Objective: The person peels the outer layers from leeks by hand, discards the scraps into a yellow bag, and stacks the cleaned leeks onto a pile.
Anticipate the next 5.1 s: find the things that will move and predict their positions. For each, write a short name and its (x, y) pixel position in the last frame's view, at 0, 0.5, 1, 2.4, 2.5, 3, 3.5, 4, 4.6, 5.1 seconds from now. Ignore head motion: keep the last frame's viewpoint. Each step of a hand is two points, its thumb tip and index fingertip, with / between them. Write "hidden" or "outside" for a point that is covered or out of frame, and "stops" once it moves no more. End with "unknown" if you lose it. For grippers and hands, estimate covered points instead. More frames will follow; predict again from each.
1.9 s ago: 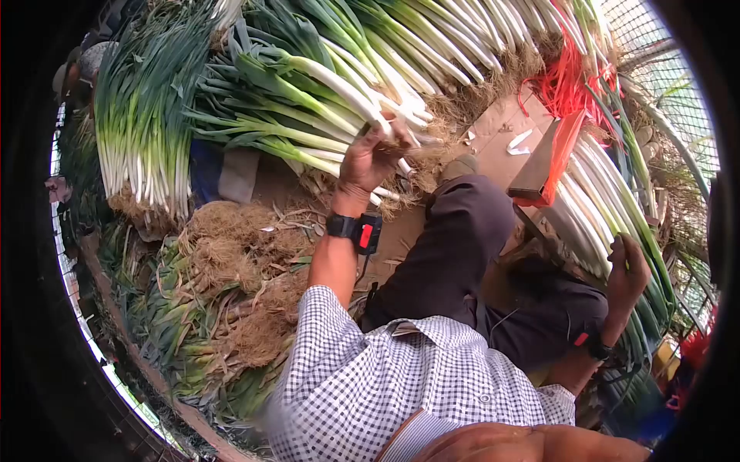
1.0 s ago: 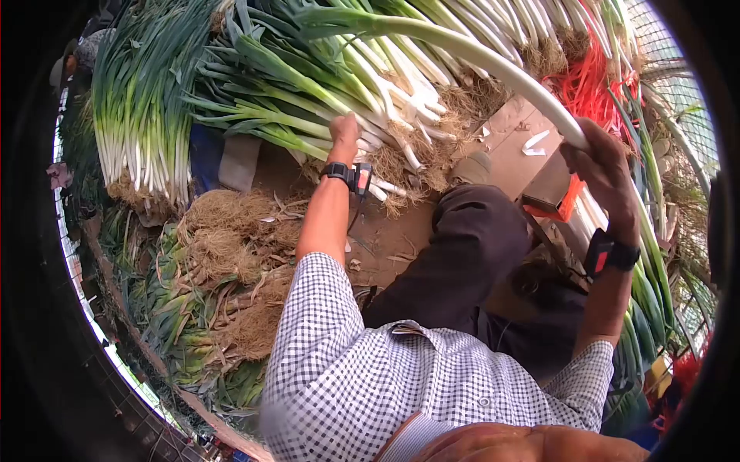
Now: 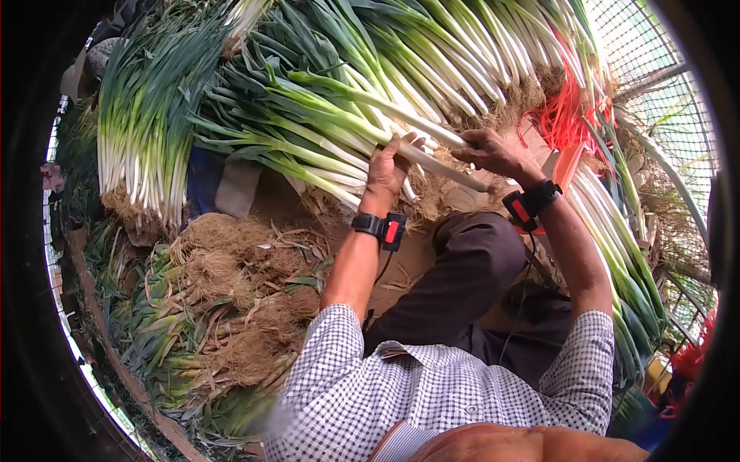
long leek with white stalk: (370, 100) (393, 119) (524, 91) (661, 307) (652, 290) (594, 233) (677, 379) hidden (670, 321) (629, 245)
long leek with white stalk: (364, 129) (388, 131) (525, 107) (601, 199) (636, 208) (593, 256) (667, 397) hidden (664, 333) (628, 256)
left hand: (395, 133)/(406, 131) (416, 136)/(424, 139) (503, 129)/(503, 102) unknown
right hand: (457, 154)/(461, 148) (482, 184)/(476, 158) (606, 135)/(614, 109) unknown

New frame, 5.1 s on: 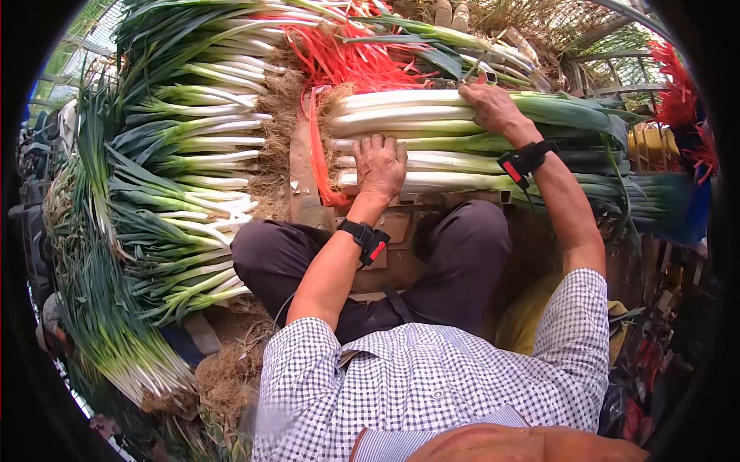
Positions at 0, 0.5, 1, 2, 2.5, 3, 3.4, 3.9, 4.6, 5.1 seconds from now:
long leek with white stalk: (468, 98) (483, 97) (500, 98) (495, 103) (496, 100) (483, 100) stops
long leek with white stalk: (468, 113) (481, 109) (496, 112) (492, 117) (494, 116) (483, 113) stops
torn green leek leaf: hidden hidden hidden hidden (540, 120) (527, 99) (537, 78) (623, 335) hidden hidden
long green leek leaf: hidden hidden hidden hidden hidden hidden hidden (604, 176) (636, 155) (630, 236)
left hand: (404, 147)/(393, 142) (426, 107)/(410, 87) (422, 103)/(405, 87) (418, 98)/(406, 88) (416, 99)/(404, 89) (417, 98)/(405, 89) (415, 97)/(406, 91) stops
right hand: (478, 105)/(470, 95) (473, 117)/(465, 101) (491, 118)/(500, 114) (517, 122)/(529, 116) (557, 109)/(557, 100) (517, 81)/(520, 77) (568, 84)/(568, 78) (645, 321)/(647, 321) (620, 139)/(619, 135) (660, 194)/(659, 199)

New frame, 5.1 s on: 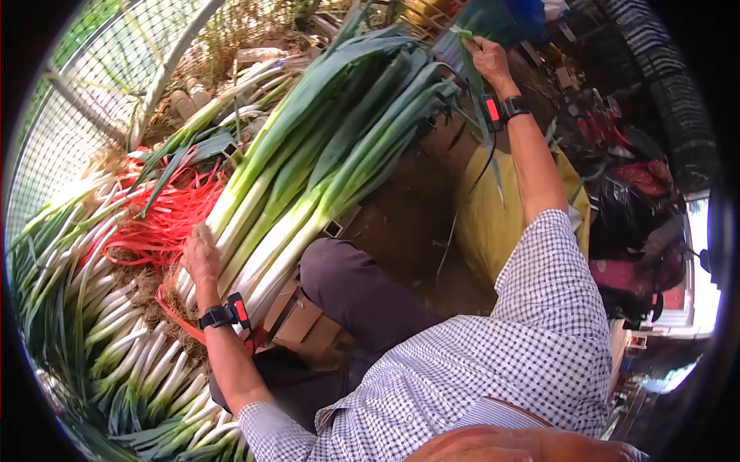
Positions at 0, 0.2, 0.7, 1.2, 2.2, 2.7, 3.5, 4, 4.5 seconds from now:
long leek with white stalk: (249, 165) (249, 165) (249, 165) (253, 159) (242, 177) (238, 185) (235, 182) (224, 193) (224, 193)
long leek with white stalk: (259, 173) (259, 173) (259, 173) (262, 168) (253, 187) (251, 193) (247, 185) (235, 193) (235, 193)
long green leek leaf: (479, 98) (540, 105) (545, 185) hidden hidden hidden hidden hidden hidden
left hand: (203, 227)/(201, 227) (205, 230)/(197, 223) (202, 228)/(195, 223) (207, 227)/(192, 224) (218, 215)/(202, 214) (186, 242)/(182, 246) (224, 286)/(222, 286) (222, 289)/(222, 283) outside
right hand: (466, 40)/(470, 44) (588, 67)/(586, 77) (547, 173)/(547, 166) (289, 139)/(282, 127) (247, 132)/(241, 119) (246, 153)/(245, 144) (259, 138)/(256, 130) (253, 113)/(253, 106) (218, 325)/(195, 296)

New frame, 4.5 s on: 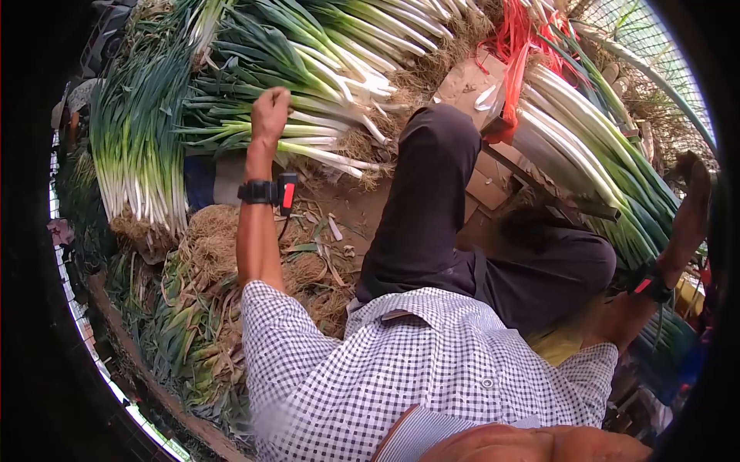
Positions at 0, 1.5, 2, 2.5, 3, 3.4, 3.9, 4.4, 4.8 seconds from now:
long leek with rooted stalk: (287, 131) (288, 128) (305, 123) (294, 100) (314, 89) (142, 37) outside outside (417, 5)
outer leek layer with green leaf: hidden hidden hidden hidden hidden hidden hidden (452, 100) (434, 139)
left hand: (293, 93)/(293, 92) (309, 123)/(309, 130) (330, 117)/(334, 119) (312, 87)/(325, 87) (376, 85)/(368, 84) (224, 13)/(242, 2) outside (410, 128)/(414, 115) (430, 99)/(423, 93)
right hand: (695, 167)/(690, 152) (537, 132)/(534, 133) (536, 117)/(534, 117) (545, 95)/(542, 92) (420, 39)/(412, 15) unknown

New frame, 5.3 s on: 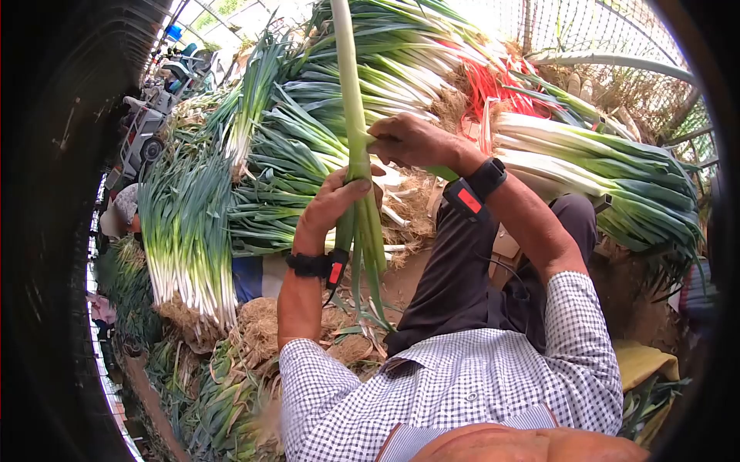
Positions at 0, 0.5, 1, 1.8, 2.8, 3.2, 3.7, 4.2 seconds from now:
long leek with rooted stalk: (356, 127) (393, 183) (401, 177) (505, 131) (548, 192) (547, 202) (547, 223) (551, 214)
outer leek layer with green leaf: (422, 162) (577, 58) (700, 172) (642, 439) hidden hidden hidden hidden
thin pale leek peel: hidden hidden hidden hidden hidden (543, 187) (467, 41) (540, 201)
left hand: (369, 182)/(381, 175) (371, 247)/(378, 238) (377, 224)/(378, 212) (499, 146)/(496, 147) (537, 180)/(531, 180) (542, 182)/(539, 180) (460, 73)/(459, 73) (533, 216)/(528, 213)
right hand: (373, 148)/(384, 152) (584, 43)/(581, 41) unknown

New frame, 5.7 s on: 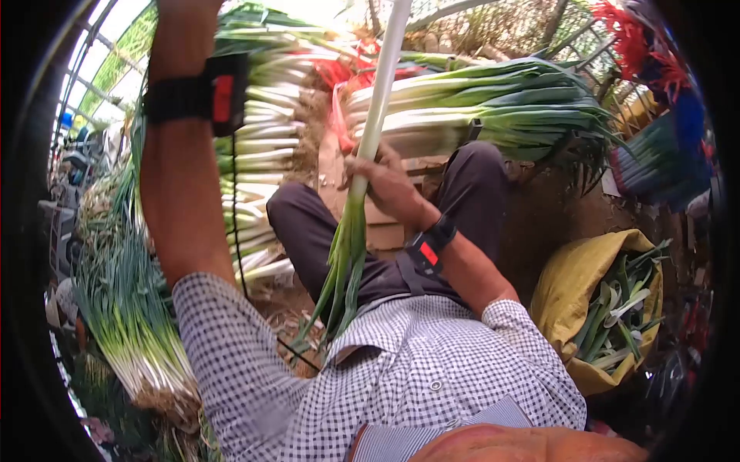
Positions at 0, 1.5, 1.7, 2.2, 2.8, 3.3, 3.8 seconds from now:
long leek with rooted stalk: hidden (618, 49) (477, 86) (452, 123) (475, 121) (467, 122) (467, 122)
thin pale leek peel: hidden (254, 161) (269, 182) (338, 168) (375, 116) (374, 122) (372, 123)

